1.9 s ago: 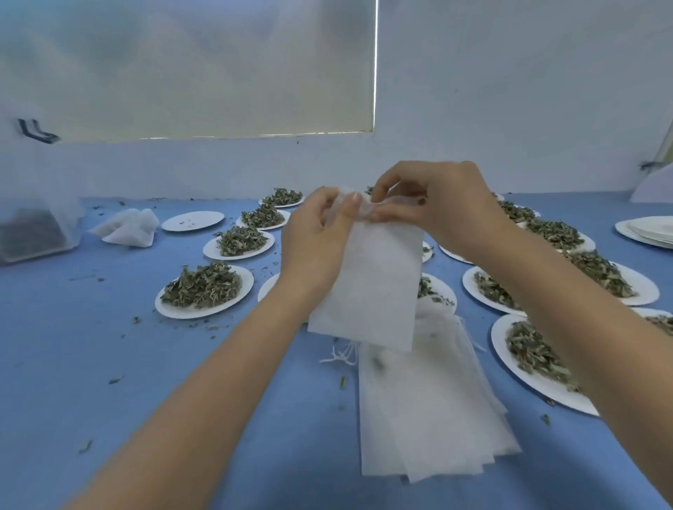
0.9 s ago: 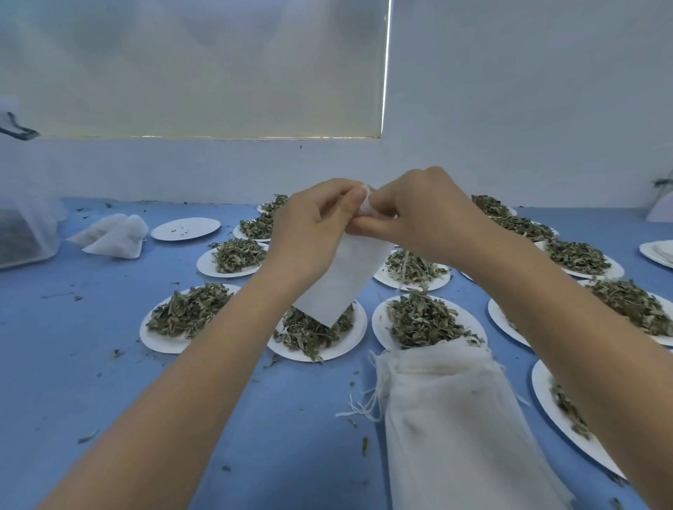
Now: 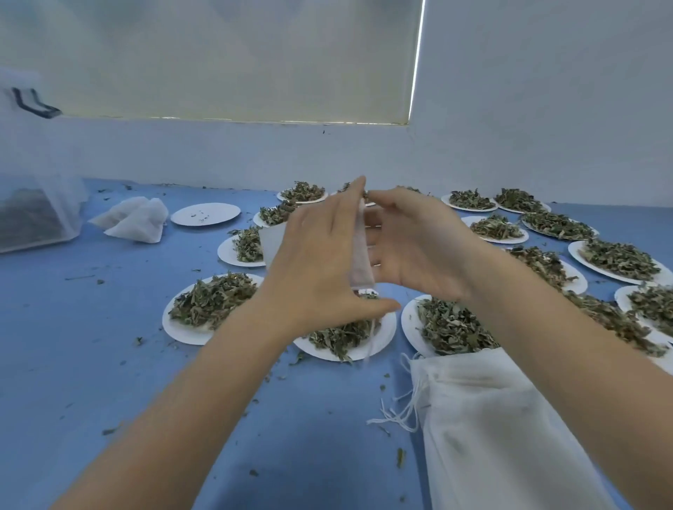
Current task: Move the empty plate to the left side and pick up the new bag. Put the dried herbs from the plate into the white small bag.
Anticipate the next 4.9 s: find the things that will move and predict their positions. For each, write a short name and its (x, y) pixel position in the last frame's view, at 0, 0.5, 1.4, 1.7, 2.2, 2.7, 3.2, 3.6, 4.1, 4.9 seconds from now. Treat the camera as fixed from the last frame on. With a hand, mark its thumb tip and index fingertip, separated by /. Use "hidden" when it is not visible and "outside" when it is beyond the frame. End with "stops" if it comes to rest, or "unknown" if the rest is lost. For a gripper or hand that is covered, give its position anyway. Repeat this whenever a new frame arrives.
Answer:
small white drawstring bag: (357, 252) (215, 276) (164, 289) (171, 290) (184, 285) (184, 281) (181, 281) (184, 281) (176, 275) (178, 279)
bunch of dried herbs: (210, 301) (210, 301) (210, 301) (194, 288) (181, 296) stops
left hand: (392, 291)/(364, 182) (225, 296)/(222, 237) (164, 298)/(171, 264) (171, 303)/(178, 266) (191, 292)/(187, 260) (196, 288)/(190, 257) (200, 289)/(193, 261) (205, 289)/(193, 256) (177, 295)/(174, 258) (176, 297)/(175, 260)
right hand: (358, 198)/(319, 219) (187, 190)/(157, 254) (195, 298)/(195, 285) (210, 268)/(211, 263) (181, 273)/(183, 279) (201, 274)/(172, 265) (185, 278)/(177, 287) (190, 276)/(168, 273) (208, 257)/(199, 253) (219, 252)/(219, 249)

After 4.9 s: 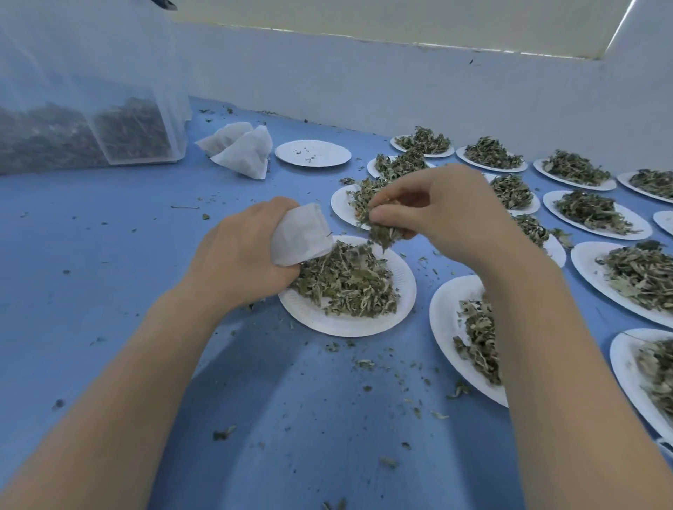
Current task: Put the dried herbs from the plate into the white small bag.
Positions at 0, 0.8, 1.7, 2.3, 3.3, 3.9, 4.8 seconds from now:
small white drawstring bag: (298, 234) (311, 240) (296, 237) (293, 239) (308, 238) (306, 235) (297, 231)
left hand: (293, 258)/(298, 211) (323, 259)/(316, 209) (303, 258)/(298, 210) (294, 260)/(294, 210) (337, 259)/(320, 210) (331, 255)/(325, 210) (293, 257)/(297, 207)
right hand: (365, 211)/(365, 207) (322, 239)/(298, 233) (339, 268)/(342, 243) (351, 233)/(350, 231) (320, 238)/(299, 240) (318, 235)/(297, 239) (354, 310)/(365, 281)

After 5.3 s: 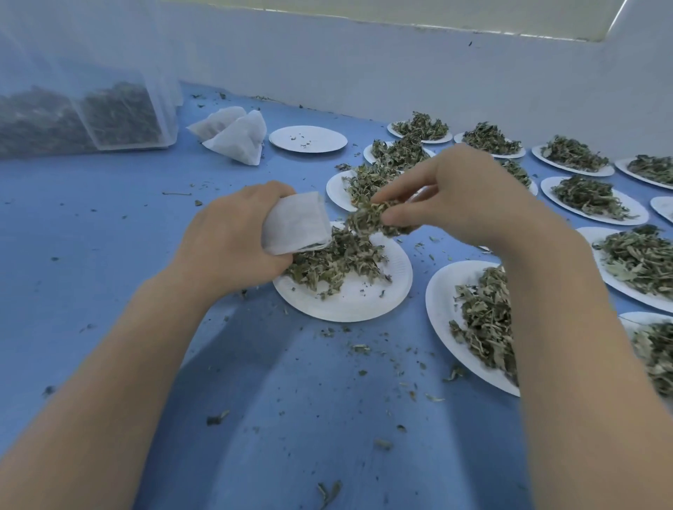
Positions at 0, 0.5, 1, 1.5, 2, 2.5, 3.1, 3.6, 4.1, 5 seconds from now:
left hand: (287, 247)/(292, 198) (314, 245)/(305, 198) (318, 242)/(307, 221) (330, 233)/(310, 203) (287, 245)/(285, 194) (287, 244)/(283, 201) (291, 244)/(285, 201) (300, 249)/(299, 200) (309, 240)/(298, 194) (323, 237)/(306, 206)
right hand: (378, 217)/(366, 201) (319, 216)/(308, 203) (319, 226)/(296, 241) (312, 215)/(290, 198) (326, 205)/(313, 191) (345, 280)/(348, 247) (357, 221)/(357, 218) (327, 218)/(317, 205) (330, 217)/(310, 211) (322, 229)/(287, 206)

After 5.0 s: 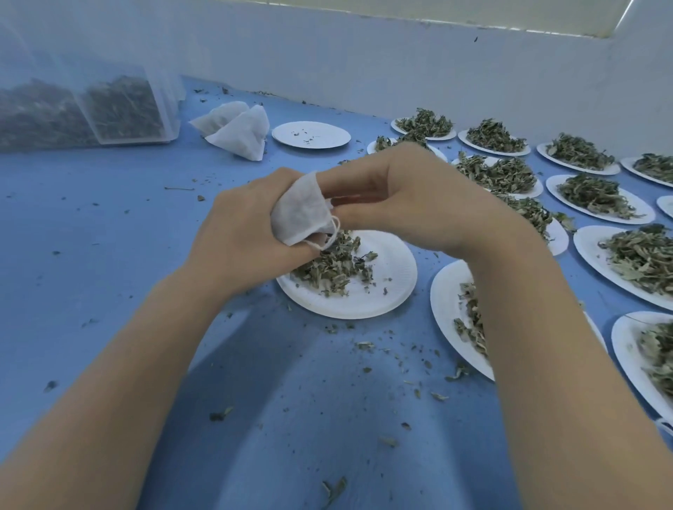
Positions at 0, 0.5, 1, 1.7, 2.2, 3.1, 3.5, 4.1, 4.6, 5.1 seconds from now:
small white drawstring bag: (300, 211) (297, 217) (278, 207) (272, 204) (293, 218) (294, 206) (282, 193) (302, 211) (289, 214) (305, 211)
bunch of dried herbs: (334, 264) (334, 264) (334, 264) (335, 253) (341, 245) (341, 269) stops
left hand: (328, 232)/(311, 201) (322, 242)/(315, 192) (290, 233)/(280, 183) (281, 228)/(272, 181) (304, 242)/(296, 194) (330, 221)/(310, 194) (318, 211)/(300, 181) (325, 228)/(310, 205) (300, 228)/(300, 222) (313, 243)/(308, 184)
right hand: (328, 224)/(293, 201) (302, 226)/(284, 224) (348, 216)/(323, 212) (333, 245)/(329, 235) (325, 208)/(325, 200) (313, 194)/(308, 191) (341, 172)/(332, 167) (320, 201)/(309, 209) (295, 218)/(285, 233) (326, 220)/(302, 204)

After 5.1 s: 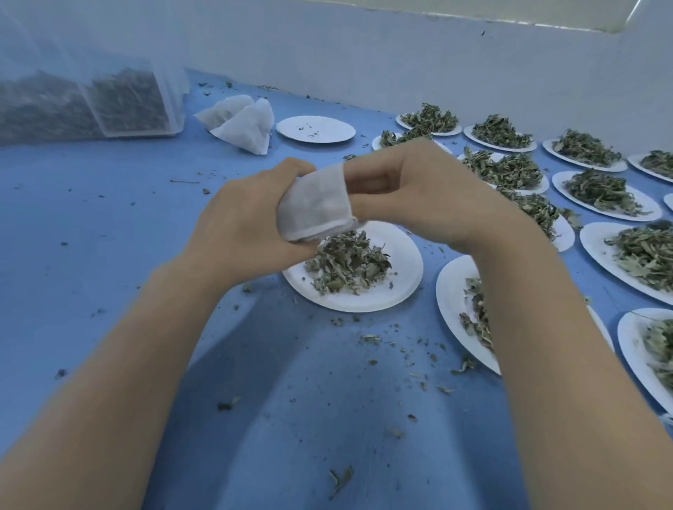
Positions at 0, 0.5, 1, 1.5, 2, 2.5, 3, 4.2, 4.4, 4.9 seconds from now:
small white drawstring bag: (311, 204) (293, 195) (292, 199) (307, 206) (303, 201) (288, 198) (288, 199) (310, 199) (308, 200) (305, 207)
left hand: (320, 236)/(314, 177) (297, 225)/(288, 175) (293, 226)/(287, 179) (314, 238)/(312, 193) (317, 237)/(314, 187) (296, 230)/(288, 182) (287, 229)/(282, 182) (329, 234)/(322, 191) (330, 234)/(319, 190) (334, 234)/(315, 215)
right hand: (334, 212)/(310, 196) (313, 293)/(361, 267) (369, 248)/(364, 251) (340, 200)/(319, 187) (337, 193)/(311, 179) (345, 184)/(334, 184) (334, 255)/(328, 249) (349, 191)/(305, 185) (340, 193)/(303, 182) (321, 196)/(304, 210)

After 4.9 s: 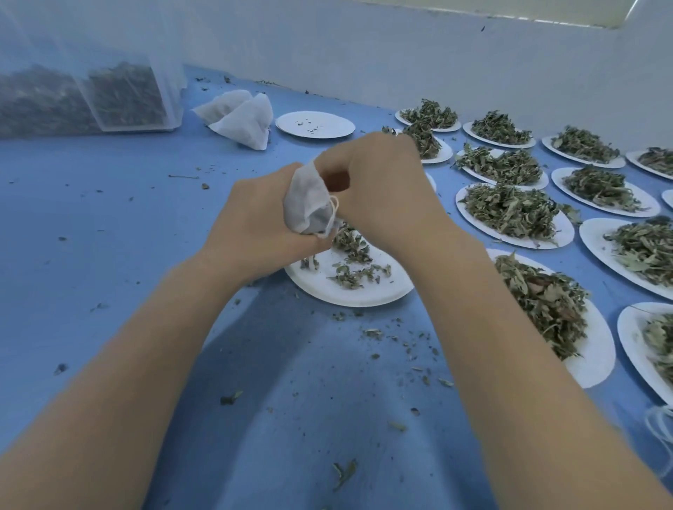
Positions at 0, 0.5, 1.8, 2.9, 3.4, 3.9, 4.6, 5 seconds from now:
small white drawstring bag: (307, 201) (294, 195) (292, 197) (302, 209) (298, 192) (304, 199) (294, 187) (291, 186)
bunch of dried herbs: (352, 254) (352, 254) (362, 266) (383, 199) (318, 186) hidden hidden hidden
left hand: (336, 228)/(317, 209) (307, 214)/(299, 186) (301, 216)/(296, 180) (305, 228)/(305, 189) (324, 207)/(296, 182) (332, 222)/(306, 184) (341, 199)/(313, 176) (344, 203)/(314, 186)
right hand: (323, 190)/(306, 203) (343, 180)/(316, 178) (379, 236)/(323, 240) (363, 211)/(359, 211) (300, 178)/(297, 183) (325, 190)/(307, 188) (313, 180)/(292, 186) (320, 186)/(293, 164)

